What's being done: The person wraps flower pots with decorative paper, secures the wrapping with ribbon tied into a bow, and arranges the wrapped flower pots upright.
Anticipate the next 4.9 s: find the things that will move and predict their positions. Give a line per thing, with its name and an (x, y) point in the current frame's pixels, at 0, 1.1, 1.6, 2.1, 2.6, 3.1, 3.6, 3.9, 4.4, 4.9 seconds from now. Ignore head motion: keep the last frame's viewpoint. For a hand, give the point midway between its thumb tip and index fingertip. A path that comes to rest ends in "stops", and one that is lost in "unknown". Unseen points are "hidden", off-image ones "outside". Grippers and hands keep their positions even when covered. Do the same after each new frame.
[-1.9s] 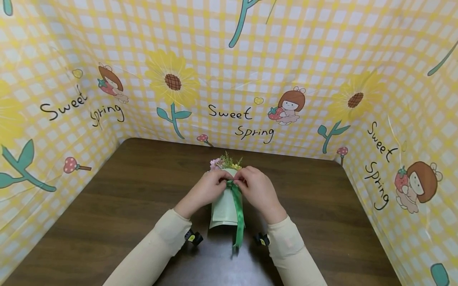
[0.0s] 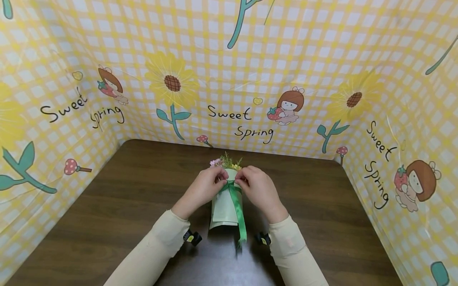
left hand: (220, 179) (218, 180) (219, 178) (217, 179) (216, 179) (213, 179) (212, 179) stops

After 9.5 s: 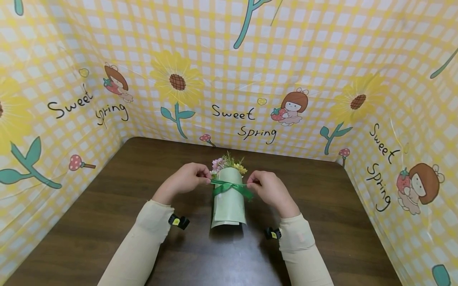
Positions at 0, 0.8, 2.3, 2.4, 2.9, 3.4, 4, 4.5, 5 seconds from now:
left hand: (203, 180) (202, 180) (205, 178) (205, 177) (203, 176) (205, 185) (211, 192) (211, 193) (215, 187)
right hand: (241, 185) (242, 186) (241, 183) (241, 182) (244, 180) (243, 181) (235, 196) (234, 197) (237, 191)

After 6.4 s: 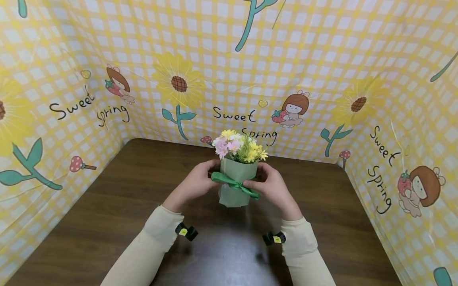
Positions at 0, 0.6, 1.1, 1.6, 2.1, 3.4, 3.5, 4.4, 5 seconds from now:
flower pot wrapped in light green paper: (237, 173) (236, 175) (236, 176) (236, 177) (236, 178) (235, 185) stops
green satin ribbon: (236, 184) (235, 186) (235, 188) (235, 189) (235, 190) (235, 199) stops
left hand: (219, 172) (218, 175) (219, 177) (219, 178) (219, 178) (216, 185) (216, 185) (211, 188) (212, 189)
right hand: (238, 174) (237, 174) (237, 178) (238, 176) (237, 178) (233, 184) (233, 185) (234, 188) (234, 189)

